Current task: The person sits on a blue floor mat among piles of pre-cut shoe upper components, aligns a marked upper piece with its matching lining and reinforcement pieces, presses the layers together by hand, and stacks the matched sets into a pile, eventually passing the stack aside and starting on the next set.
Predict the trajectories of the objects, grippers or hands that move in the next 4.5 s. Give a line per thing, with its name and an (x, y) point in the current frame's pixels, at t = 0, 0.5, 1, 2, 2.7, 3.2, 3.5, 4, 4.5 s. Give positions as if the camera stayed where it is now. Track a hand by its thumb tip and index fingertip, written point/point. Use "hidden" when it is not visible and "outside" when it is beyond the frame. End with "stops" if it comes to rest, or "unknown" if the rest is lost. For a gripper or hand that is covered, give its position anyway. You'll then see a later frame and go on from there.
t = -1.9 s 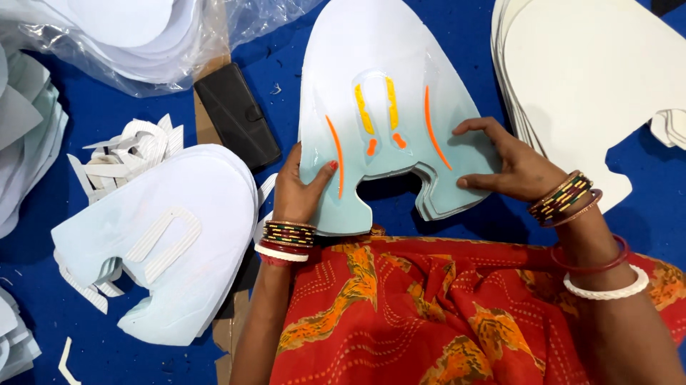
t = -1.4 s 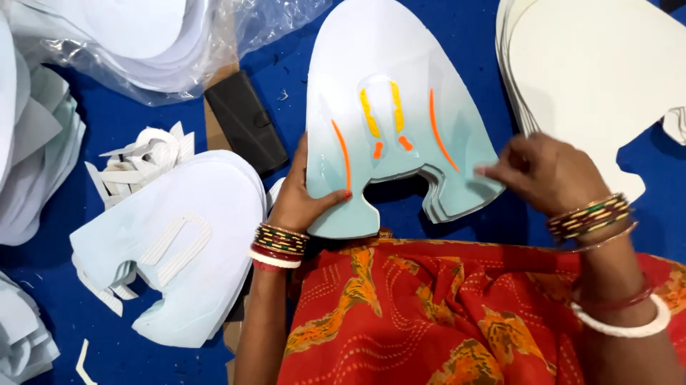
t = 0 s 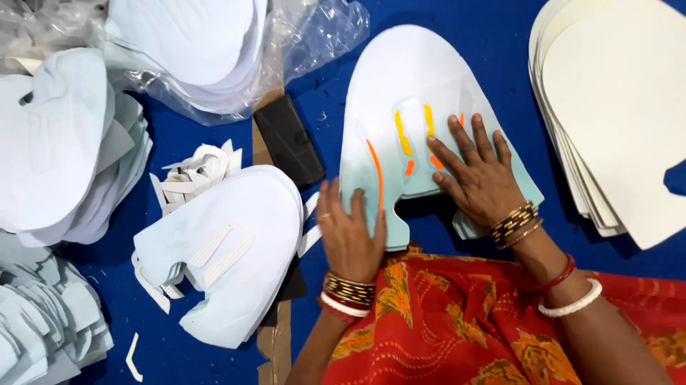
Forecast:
cream shoe lining piece: (622, 107) (622, 107) (622, 107) (622, 107) (622, 107) (482, 133) (415, 145) (427, 140) (448, 127)
left hand: (388, 214)/(364, 187) (423, 185)/(397, 139) (410, 172)/(364, 126) (416, 175)/(341, 133) (363, 174)/(338, 143) (356, 195)/(340, 150) (354, 203)/(340, 185) (370, 200)/(337, 179) (393, 212)/(327, 166)
right hand: (437, 178)/(432, 141) (435, 178)/(447, 131) (405, 144)/(396, 103) (475, 162)/(514, 127) (636, 203)/(650, 182) unknown

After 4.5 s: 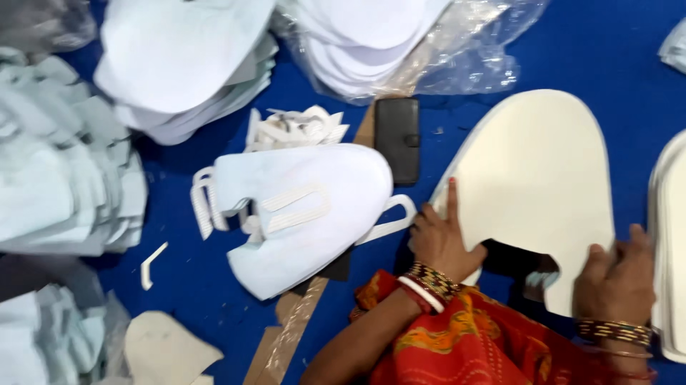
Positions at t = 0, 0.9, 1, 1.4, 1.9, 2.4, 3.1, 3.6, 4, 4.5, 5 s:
white and mint shoe upper with orange stripes: (300, 205) (308, 208) (307, 208) (290, 200) (143, 192) (491, 201) (574, 199) (542, 193) (537, 192) stops
left hand: (480, 249)/(443, 179) (374, 219)/(369, 217) (367, 217)/(364, 215) (264, 205)/(261, 208) (63, 328)/(69, 310) (439, 109)/(458, 111) (478, 210)/(485, 180) (473, 206)/(469, 180) stops
right hand: (599, 249)/(637, 230) (404, 234)/(401, 220) (387, 243)/(383, 225) (379, 263)/(366, 224) (392, 250)/(388, 218) (568, 258)/(528, 218) (637, 257)/(670, 218) (586, 240)/(616, 223) (582, 238)/(623, 221) (582, 234)/(604, 220) (580, 235)/(609, 219)

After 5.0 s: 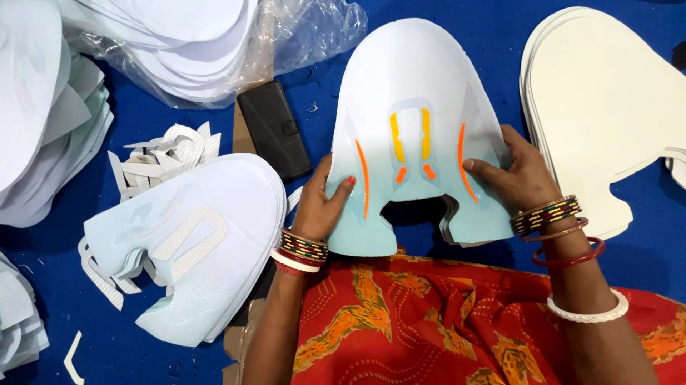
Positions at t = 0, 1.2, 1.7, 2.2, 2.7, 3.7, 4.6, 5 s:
white and mint shoe upper with orange stripes: (413, 139) (411, 137) (411, 135) (426, 133) (416, 127) stops
left hand: (353, 179)/(343, 152) (355, 176)/(343, 150) (354, 177)/(342, 150) (377, 221)/(369, 190) (372, 216)/(353, 205) (405, 151)/(373, 103) (418, 177)/(356, 103) (394, 158)/(353, 105)
right hand: (463, 165)/(490, 135) (488, 207)/(485, 186) (482, 192)/(503, 171) (418, 179)/(439, 119) (416, 180)/(440, 116) (439, 77)/(461, 34) (466, 52)/(473, 44) (554, 188)/(577, 177)

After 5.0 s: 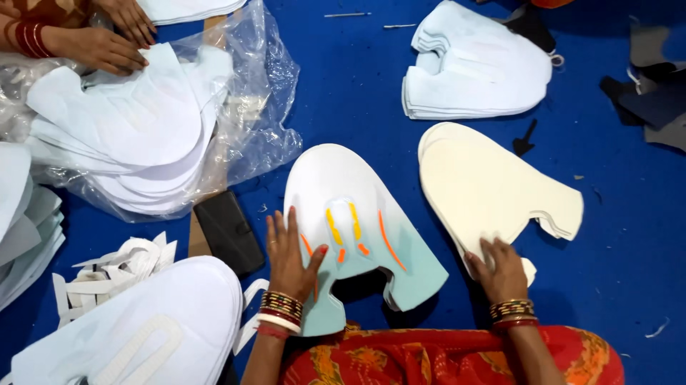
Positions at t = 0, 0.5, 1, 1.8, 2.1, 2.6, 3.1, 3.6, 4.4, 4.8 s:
cream shoe lining piece: (488, 192) (491, 205) (574, 193) (349, 227) (345, 223) (366, 215) stops
white and mint shoe upper with orange stripes: (145, 337) (145, 337) (145, 337) (145, 337) (145, 337) (145, 337) (149, 353) (160, 350) outside (243, 275)
left hand: (332, 250)/(291, 210) (343, 265)/(318, 228) (364, 276)/(359, 247) (306, 274)/(280, 244) (313, 272)/(269, 241) (249, 291)/(234, 284) (242, 294)/(235, 292) (182, 337)/(180, 337) outside outside/(76, 161)
right hand: (470, 253)/(485, 241) (465, 275)/(503, 263) (524, 256)/(535, 260) (384, 279)/(423, 219) (379, 269)/(420, 211) (301, 285)/(299, 261) (262, 312)/(258, 293) (245, 341)/(219, 310) (209, 333)/(186, 244) (382, 256)/(363, 224)

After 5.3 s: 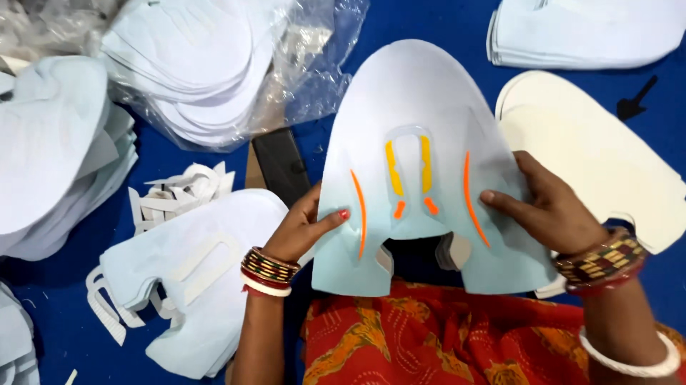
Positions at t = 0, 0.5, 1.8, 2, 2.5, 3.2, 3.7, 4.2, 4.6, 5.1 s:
left hand: (346, 214)/(345, 179) (368, 208)/(355, 183) (372, 205)/(356, 183) (372, 205)/(357, 183) (374, 205)/(358, 183) (374, 206)/(360, 186) (375, 206)/(363, 188) (369, 205)/(356, 187) (370, 245)/(352, 196) (358, 254)/(353, 242)
right hand: (482, 196)/(493, 173) (463, 189)/(475, 171) (463, 209)/(485, 152) (476, 220)/(486, 173) (481, 237)/(472, 214) (477, 237)/(471, 216) (505, 245)/(522, 240) (426, 243)/(427, 197) (368, 200)/(372, 159) (367, 198)/(370, 158)

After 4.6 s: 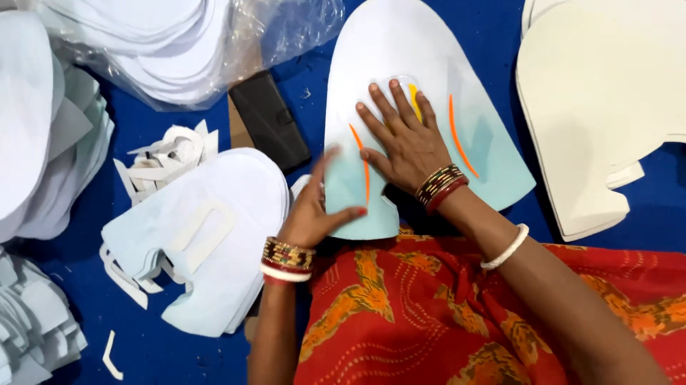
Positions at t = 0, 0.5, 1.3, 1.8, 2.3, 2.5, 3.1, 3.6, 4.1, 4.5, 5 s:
cream shoe lining piece: (600, 91) (600, 91) (600, 91) (600, 91) (600, 91) (632, 109) (533, 188) (388, 142) (384, 129) stops
left hand: (364, 207)/(339, 153) (355, 215)/(349, 203) (403, 166)/(354, 114) (403, 169)/(354, 115) (396, 163)/(354, 114) (374, 153)/(349, 117) (481, 243)/(463, 159) (341, 176)/(319, 157) (283, 209)/(271, 199) (281, 211)/(276, 210) (268, 216)/(263, 218)
right hand: (361, 155)/(360, 106) (359, 152)/(359, 105) (369, 135)/(358, 101) outside (538, 176)/(563, 146) (561, 167)/(563, 152) (536, 231)/(535, 187) (460, 148)/(484, 119) (309, 198)/(304, 184) (291, 212)/(287, 204) (285, 217)/(281, 205)

